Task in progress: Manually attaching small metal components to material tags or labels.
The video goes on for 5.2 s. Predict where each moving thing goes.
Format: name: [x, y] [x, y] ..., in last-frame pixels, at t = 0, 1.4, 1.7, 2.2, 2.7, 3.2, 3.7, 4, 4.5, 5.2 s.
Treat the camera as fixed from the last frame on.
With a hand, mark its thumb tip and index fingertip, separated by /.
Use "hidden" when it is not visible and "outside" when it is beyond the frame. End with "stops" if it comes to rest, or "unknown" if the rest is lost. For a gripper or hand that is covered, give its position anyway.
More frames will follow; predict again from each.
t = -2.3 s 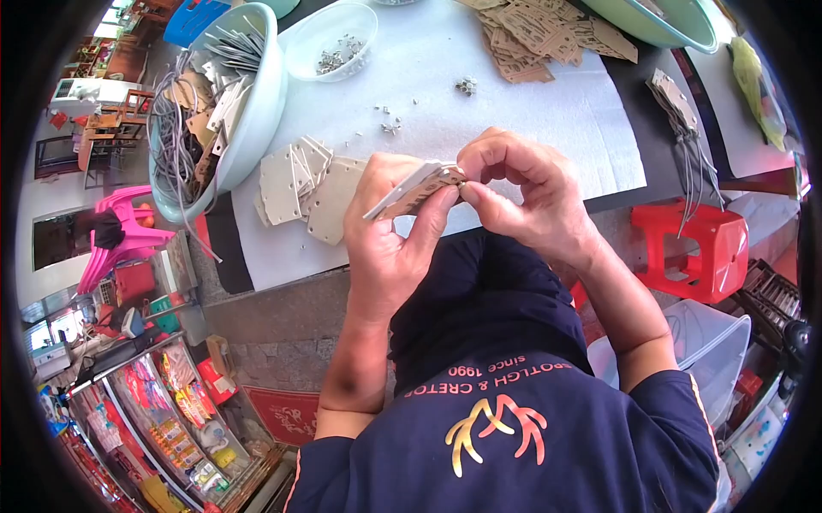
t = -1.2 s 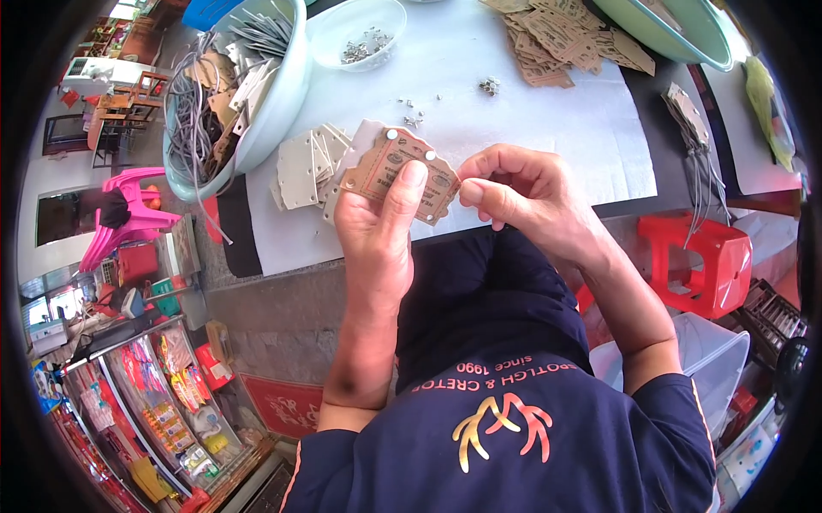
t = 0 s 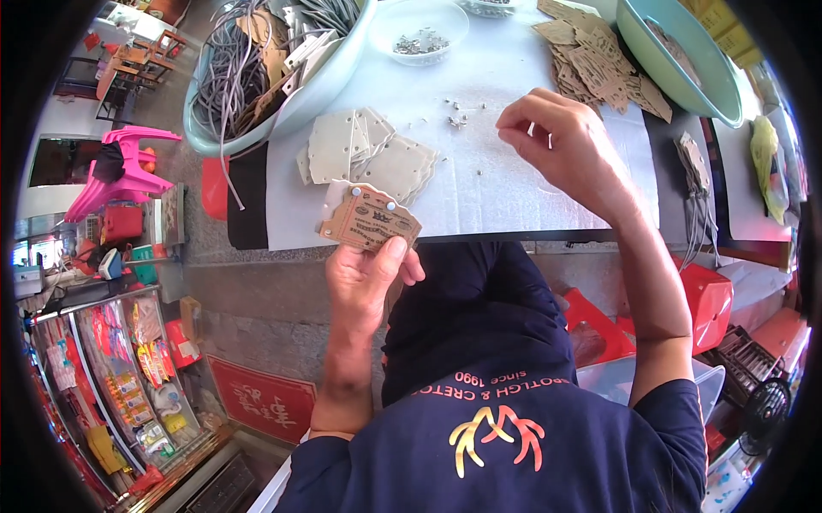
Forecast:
riveted brown tag with grey backing: [369, 218] [449, 141] [453, 143] [455, 141] [461, 143] stops
left hand: [399, 242]/[405, 231] [479, 165]/[486, 159] [481, 164]/[488, 157] [484, 165]/[492, 158] [485, 171]/[494, 158] [493, 179]/[497, 157] [492, 173]/[497, 166] [495, 175]/[493, 154] [489, 171]/[495, 155] [487, 169]/[495, 156]
right hand: [513, 134]/[515, 129] [521, 168]/[507, 157] [513, 171]/[506, 144] [510, 168]/[501, 160] [517, 171]/[509, 168] [520, 176]/[507, 176] [516, 169]/[499, 170] [521, 163]/[500, 166] [525, 161]/[504, 172] [520, 166]/[501, 179]

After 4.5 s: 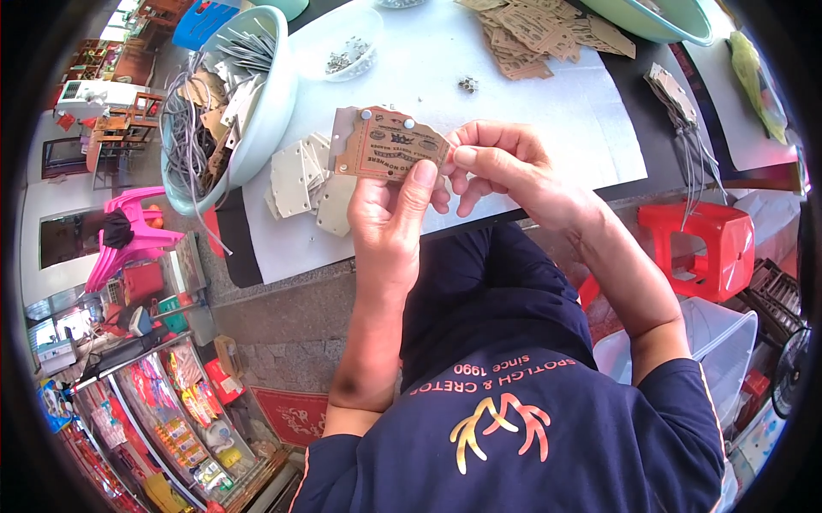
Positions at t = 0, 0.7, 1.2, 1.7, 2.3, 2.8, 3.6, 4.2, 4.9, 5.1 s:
riveted brown tag with grey backing: [389, 145] [388, 144] [395, 147] [393, 146] [393, 161] [395, 166] [395, 163] [390, 146] [401, 149] [402, 148]
small metal rivet: hidden hidden hidden hidden hidden hidden [471, 83] [447, 165] [450, 160] [451, 158]
left hand: [425, 167]/[430, 149] [421, 167]/[430, 150] [437, 166]/[430, 144] [436, 180]/[433, 156] [437, 184]/[441, 164] [438, 191]/[444, 173] [431, 187]/[438, 171] [426, 158]/[435, 151] [434, 164]/[437, 153] [437, 165]/[437, 153]
right hand: [457, 147]/[445, 163] [454, 154]/[442, 171] [457, 145]/[442, 164] [467, 150]/[448, 162] [461, 162]/[451, 160] [467, 168]/[458, 166] [484, 75]/[488, 72] [458, 172]/[464, 167] [456, 167]/[465, 161] [457, 165]/[466, 160]

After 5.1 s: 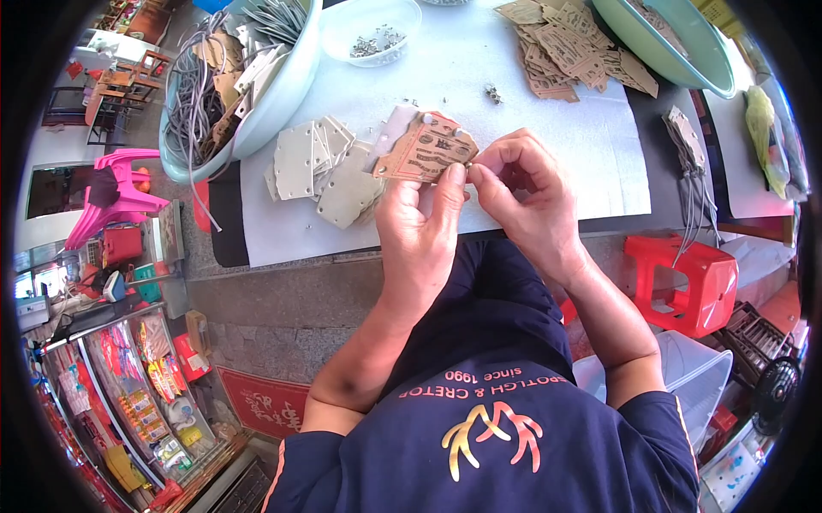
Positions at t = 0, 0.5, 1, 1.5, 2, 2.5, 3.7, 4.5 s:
riveted brown tag with grey backing: [421, 147] [420, 157] [423, 169] [427, 167] [421, 159] [431, 155] [429, 151] [430, 172]
left hand: [456, 170]/[456, 158] [459, 175]/[461, 157] [462, 182]/[464, 159] [462, 180]/[465, 158] [463, 180]/[460, 159] [465, 182]/[455, 151] [472, 193]/[455, 154] [470, 197]/[467, 162]
right hand: [474, 173]/[484, 170] [472, 171]/[484, 170] [477, 182]/[475, 167] [479, 180]/[474, 166] [482, 180]/[482, 165] [475, 185]/[484, 174] [492, 190]/[475, 175] [487, 199]/[480, 178]

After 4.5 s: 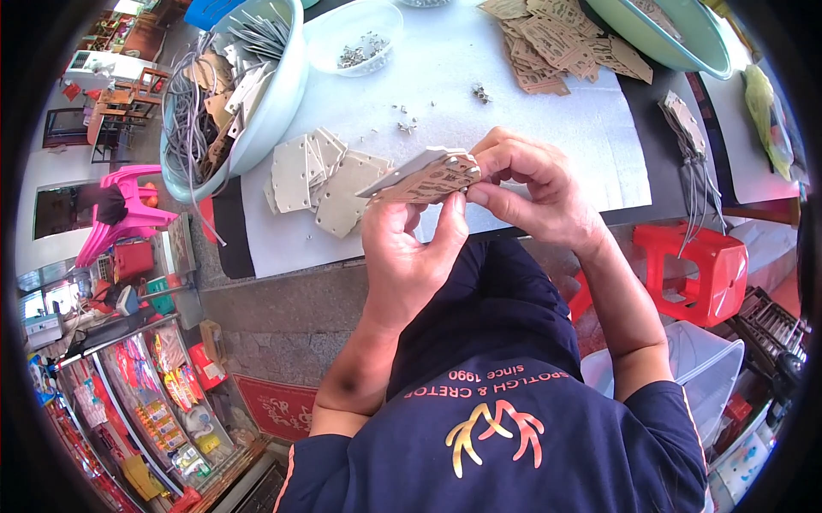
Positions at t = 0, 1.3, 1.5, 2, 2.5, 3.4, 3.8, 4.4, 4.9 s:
riveted brown tag with grey backing: [421, 177] [396, 150] [395, 155] [403, 159] [424, 151] [648, 8] stops
brown printed label: hidden hidden hidden hidden hidden [550, 38] [558, 34] [416, 248] [388, 267]
left hand: [460, 200]/[455, 166] [436, 179]/[442, 164] [433, 179]/[444, 164] [451, 184]/[453, 164] [472, 199]/[458, 164] [450, 227]/[452, 206] [447, 227]/[452, 206] [410, 262]/[415, 236] [380, 283]/[386, 261]
right hand: [478, 200]/[470, 180] [469, 181]/[453, 172] [473, 175]/[458, 169] [471, 173]/[468, 171] [488, 162]/[490, 164] [553, 60]/[571, 31] [579, 33]/[583, 22] [435, 221]/[437, 223] [310, 198]/[289, 184]

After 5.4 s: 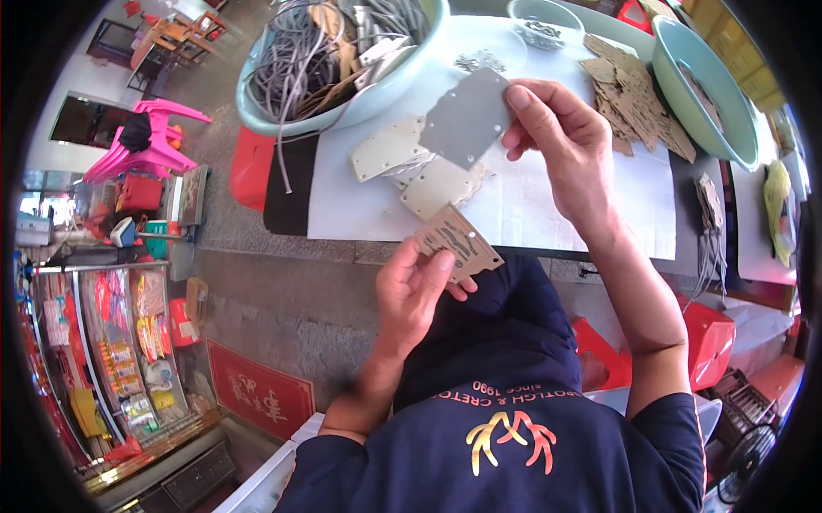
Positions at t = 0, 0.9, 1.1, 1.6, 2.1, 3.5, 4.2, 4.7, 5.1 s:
brown printed label: [457, 244] [512, 194] [512, 191] [534, 206] [527, 180] [548, 196] [543, 208] [564, 211] [559, 191]
grey punched backing card: [466, 118] [540, 160] [544, 158] [564, 185] [561, 175] [546, 196] [548, 208] [565, 214] [551, 192]
left hand: [445, 253]/[451, 229] [489, 192]/[509, 195] [495, 190]/[510, 191] [517, 200]/[526, 200] [491, 180]/[517, 189] [511, 191]/[529, 208] [526, 195]/[530, 197] [547, 208]/[546, 193] [538, 208]/[545, 182]
right hand: [517, 94]/[499, 93] [583, 186]/[572, 194] [577, 201]/[569, 197] [575, 175]/[561, 189] [569, 216]/[557, 217] [583, 205]/[587, 206] [578, 205]/[591, 201] [590, 186]/[580, 187] [601, 204]/[585, 201]

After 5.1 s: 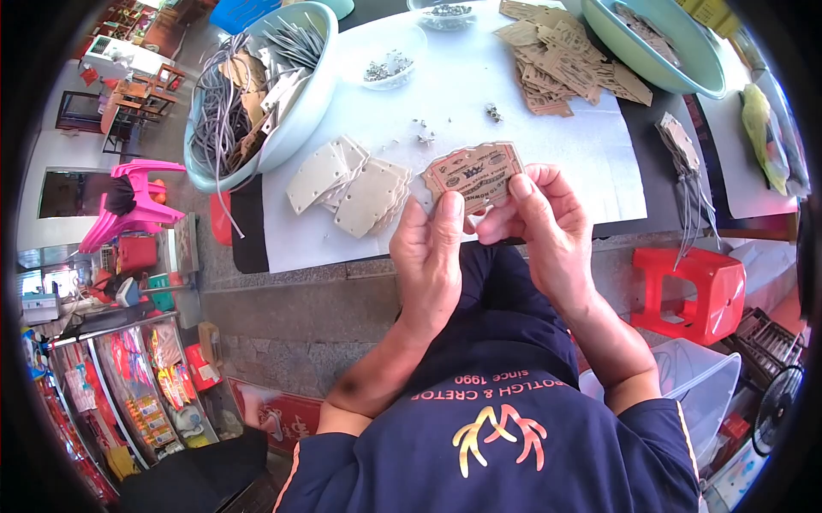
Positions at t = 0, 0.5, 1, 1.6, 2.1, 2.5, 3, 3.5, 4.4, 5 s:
brown printed label: [475, 178] [486, 208] [487, 209] [485, 208] [489, 209] [488, 206] [495, 205] [498, 208] [524, 214] [514, 212]
grey punched backing card: [462, 183] [466, 208] [466, 209] [467, 208] [472, 208] [469, 205] [476, 204] [475, 207] [495, 209] [483, 208]
left hand: [451, 204]/[459, 173] [465, 208]/[478, 197] [458, 206]/[477, 197] [458, 201]/[475, 198] [468, 203]/[475, 189] [467, 196]/[478, 194] [478, 199]/[478, 182] [480, 205]/[473, 191] [465, 200]/[492, 210] [465, 202]/[490, 198]
right hand: [525, 180]/[511, 181] [507, 181]/[491, 192] [517, 191]/[493, 195] [515, 198]/[495, 196] [518, 196]/[498, 200] [513, 198]/[498, 192] [522, 199]/[508, 191] [520, 205]/[508, 188] [550, 212]/[540, 171] [529, 211]/[532, 167]

